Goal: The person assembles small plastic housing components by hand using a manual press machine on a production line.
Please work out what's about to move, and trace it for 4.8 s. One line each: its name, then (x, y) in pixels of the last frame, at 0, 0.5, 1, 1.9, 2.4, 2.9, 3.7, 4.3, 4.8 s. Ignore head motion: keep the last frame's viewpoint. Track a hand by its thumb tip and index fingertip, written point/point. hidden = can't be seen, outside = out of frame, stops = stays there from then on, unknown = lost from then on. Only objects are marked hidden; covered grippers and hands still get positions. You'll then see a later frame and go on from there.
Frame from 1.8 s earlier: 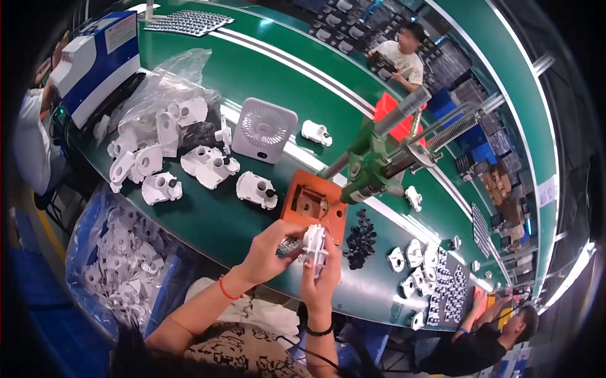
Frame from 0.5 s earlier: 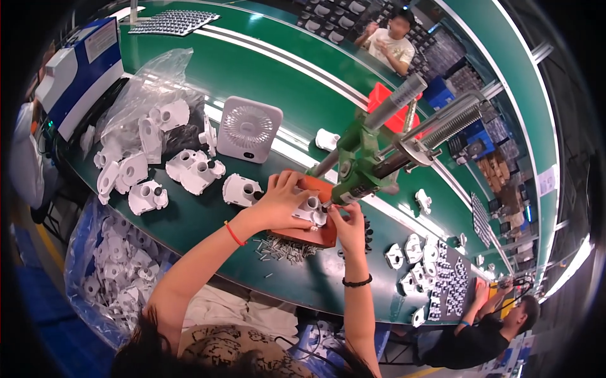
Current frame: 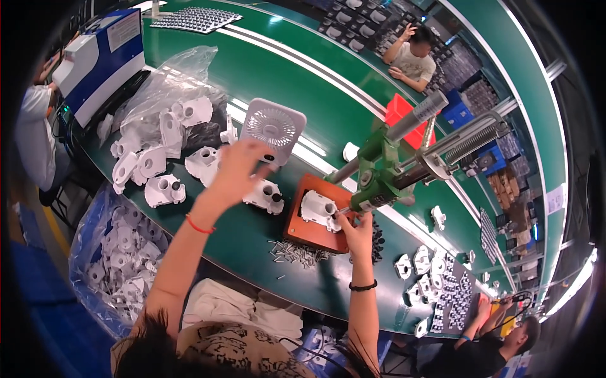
white plastic housing shell: hidden hidden hidden (320, 281) (319, 280) (314, 291) (336, 282) (349, 283) (344, 286)
white plastic housing cover: (414, 295) (414, 295) (416, 291) (375, 293) (371, 297) (335, 300) hidden hidden hidden
white plastic housing shell: (229, 132) (229, 132) (229, 132) (229, 132) (229, 132) (229, 132) (229, 132) (229, 132) (218, 137)
white plastic housing cover: (421, 328) (421, 328) (421, 328) (421, 328) (421, 328) (421, 328) (421, 328) (421, 328) (416, 298)
left hand: (266, 170)/(271, 154) (194, 155)/(197, 142) (179, 136)/(180, 117) (314, 268)/(329, 271) (316, 267)/(329, 274) (310, 268)/(324, 283) (326, 298)/(341, 270) (344, 302)/(359, 270) (220, 140)/(216, 124)
right hand: (341, 216)/(351, 204) (410, 285)/(431, 288) (393, 284)/(412, 283) (360, 286)/(386, 280) (348, 294)/(367, 285) (314, 311)/(318, 287) (348, 282)/(350, 279) (414, 300)/(431, 307) (410, 301)/(425, 290)

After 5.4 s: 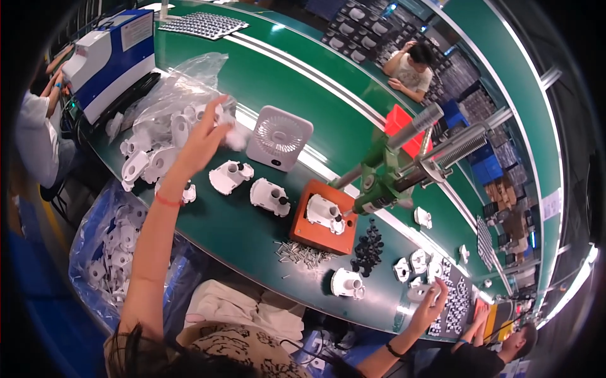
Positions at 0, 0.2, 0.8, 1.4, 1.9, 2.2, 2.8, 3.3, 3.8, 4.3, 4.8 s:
white plastic housing shell: (230, 128) (284, 227) (324, 264) (324, 264) (329, 265) (327, 267) (248, 226) (249, 220) stops
white plastic housing cover: (422, 293) (390, 286) (348, 268) hidden hidden hidden hidden hidden hidden hidden hidden
small black cap: hidden hidden hidden hidden (342, 260) (341, 267) (257, 224) stops
left hand: (233, 132)/(233, 107) (281, 209)/(299, 192) (309, 258)/(329, 247) (322, 285)/(328, 248) (323, 279)/(330, 247) (323, 281)/(328, 248) (245, 243)/(248, 209) (267, 228)/(266, 201) (324, 227)/(330, 205) stops
right hand: (432, 289)/(436, 281) (394, 301)/(405, 273) (312, 282)/(344, 258) (368, 242)/(370, 242) (350, 274)/(350, 266) (346, 281)/(345, 273) (290, 284)/(287, 273) (306, 276)/(305, 262) (347, 221)/(348, 215) (346, 219)/(347, 217) (352, 227)/(354, 221)

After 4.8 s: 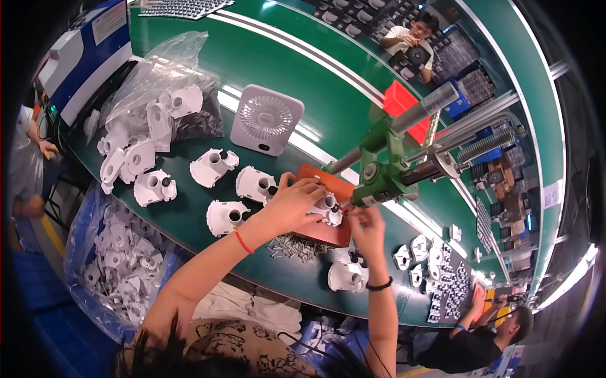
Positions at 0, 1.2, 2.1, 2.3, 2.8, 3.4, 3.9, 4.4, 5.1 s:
white plastic housing assembly: (325, 207) (334, 211) (341, 135) (362, 150) stops
white plastic housing shell: (347, 277) (347, 277) (351, 277) (355, 272) (332, 224) (326, 209) stops
press lever with red knob: (433, 128) (458, 210) (435, 123) stops
left hand: (318, 218)/(323, 193) (329, 205)/(334, 192) (332, 121)/(337, 112) (338, 171)/(328, 144) (309, 238)/(330, 202) (310, 223)/(327, 193) (312, 217)/(324, 196) stops
right hand: (350, 215)/(353, 208) (495, 268)/(510, 223) (341, 295)/(353, 270) (340, 288)/(362, 257) (339, 260)/(351, 246) (336, 254)/(342, 254) (343, 203)/(342, 205) (340, 207)/(341, 205) (349, 207)/(349, 207)

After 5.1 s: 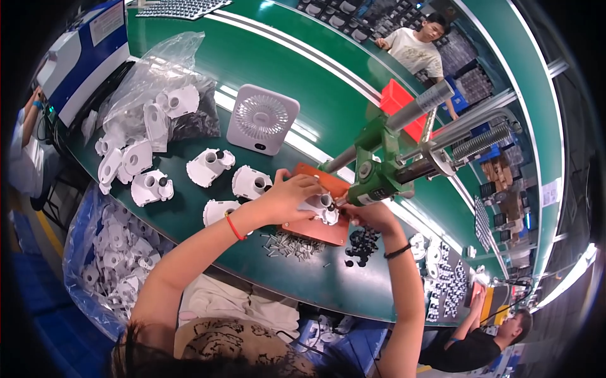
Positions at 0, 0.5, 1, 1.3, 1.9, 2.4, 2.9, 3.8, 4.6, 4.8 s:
white plastic housing shell: (320, 206) (315, 206) (321, 206) (292, 159) (244, 81) (309, 117) stops
white plastic housing assembly: (210, 167) (210, 167) (210, 167) (210, 167) (210, 167) (211, 163) (278, 183) (316, 203) stops
press lever with red knob: (429, 125) (452, 168) (406, 245) (448, 133) (430, 123) stops
left hand: (310, 217)/(320, 195) (307, 214)/(315, 190) (319, 213)/(323, 192) (328, 159)/(326, 159) (250, 78)/(246, 64) (212, 182)/(203, 149) (267, 199)/(265, 166) (309, 218)/(320, 187) stops
right hand: (345, 205)/(345, 205) (518, 140)/(496, 131) (405, 318)/(400, 301) (498, 132)/(487, 107) (381, 241)/(386, 231) (320, 262)/(330, 254) (341, 257)/(343, 252) (340, 207)/(343, 202) (339, 215)/(344, 204) (382, 198)/(384, 193)

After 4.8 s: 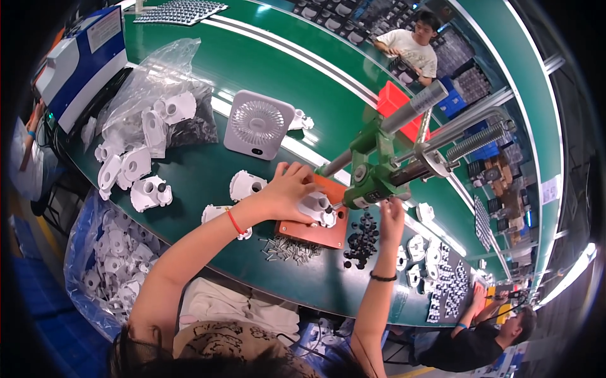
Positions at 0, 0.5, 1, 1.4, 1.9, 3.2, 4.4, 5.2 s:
white plastic housing assembly: (316, 208) (324, 211) (317, 211) (322, 213) (304, 140) (321, 140) stops
white plastic housing shell: (180, 107) (180, 107) (180, 107) (180, 107) (180, 107) (167, 93) (304, 303) (311, 211)
white plastic housing cover: (401, 258) (401, 258) (401, 258) (401, 258) (401, 258) (387, 258) (310, 294) hidden
press lever with red knob: (424, 124) (430, 126) (451, 168) (403, 244) (429, 133) (425, 125) stops
left hand: (309, 222)/(320, 190) (327, 217)/(331, 203) (309, 218)/(317, 189) (315, 221)/(324, 197) (305, 135)/(302, 126) (171, 88)/(173, 83) (320, 272)/(327, 295) (302, 234)/(313, 191)
right hand: (382, 201)/(384, 196) (443, 80)/(426, 90) (506, 133)/(488, 126) (395, 323)/(381, 309) (460, 124)/(443, 111) (378, 265)/(391, 254) (335, 322)/(316, 308) (356, 225)/(361, 222)

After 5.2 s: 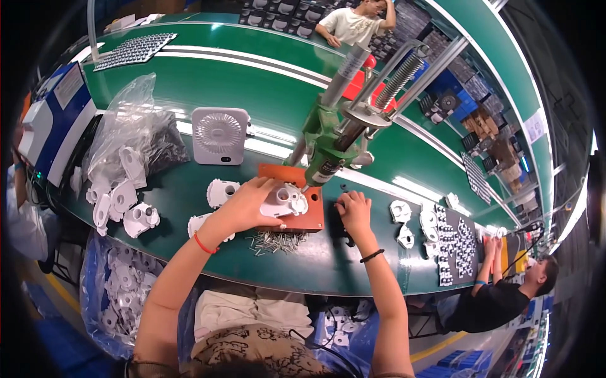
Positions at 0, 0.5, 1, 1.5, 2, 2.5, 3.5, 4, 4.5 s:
small black cap: hidden (329, 192) (302, 195) stops
left hand: (281, 224)/(281, 180) (280, 213)/(286, 178) (290, 211)/(295, 180) (289, 210)/(296, 183) stops
right hand: (338, 205)/(342, 201) (330, 193)/(333, 185) (304, 205)/(304, 196) (307, 250)/(306, 242) (318, 242)/(317, 234) (324, 203)/(323, 198) (317, 192)/(316, 189) (313, 192)/(311, 188) (314, 194)/(311, 187)

